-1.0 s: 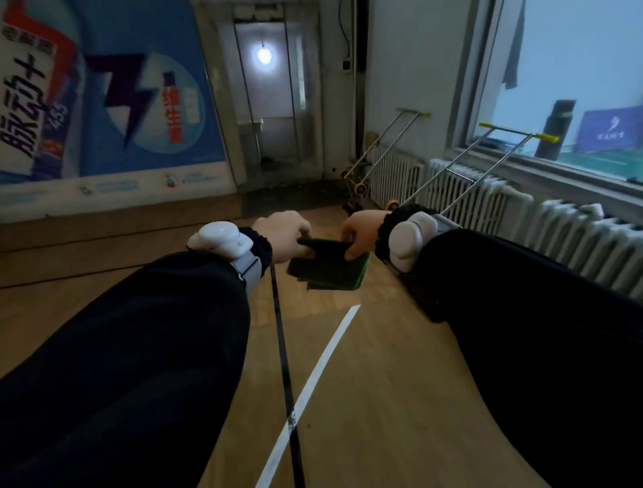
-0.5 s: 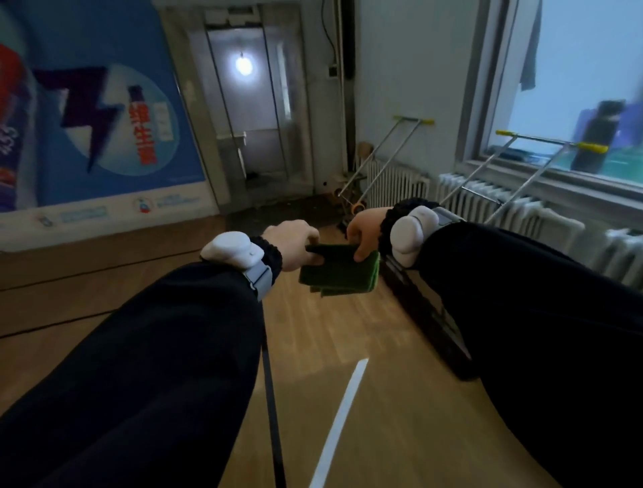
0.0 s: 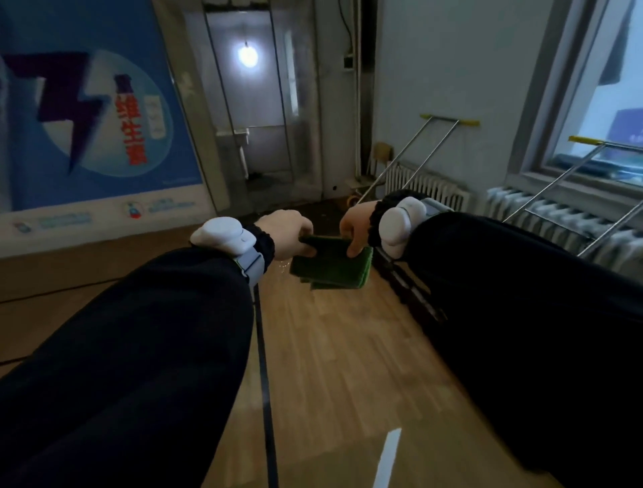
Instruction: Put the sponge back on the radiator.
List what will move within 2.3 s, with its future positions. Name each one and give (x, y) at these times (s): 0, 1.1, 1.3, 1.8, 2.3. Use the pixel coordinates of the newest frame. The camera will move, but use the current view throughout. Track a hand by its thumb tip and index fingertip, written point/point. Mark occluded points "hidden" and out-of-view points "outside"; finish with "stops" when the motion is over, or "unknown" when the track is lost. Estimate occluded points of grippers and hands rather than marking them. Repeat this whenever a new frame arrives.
green sponge pad: (333, 263) (398, 168) (412, 163) (455, 166) (488, 185)
left hand: (315, 250)/(309, 246) (394, 159)/(391, 157) (409, 155)/(408, 154) (449, 159)/(451, 160) (483, 179)/(486, 182)
right hand: (345, 246)/(346, 237) (408, 165)/(412, 165) (424, 161)/(428, 162) (464, 163)/(471, 162) (494, 185)/(500, 186)

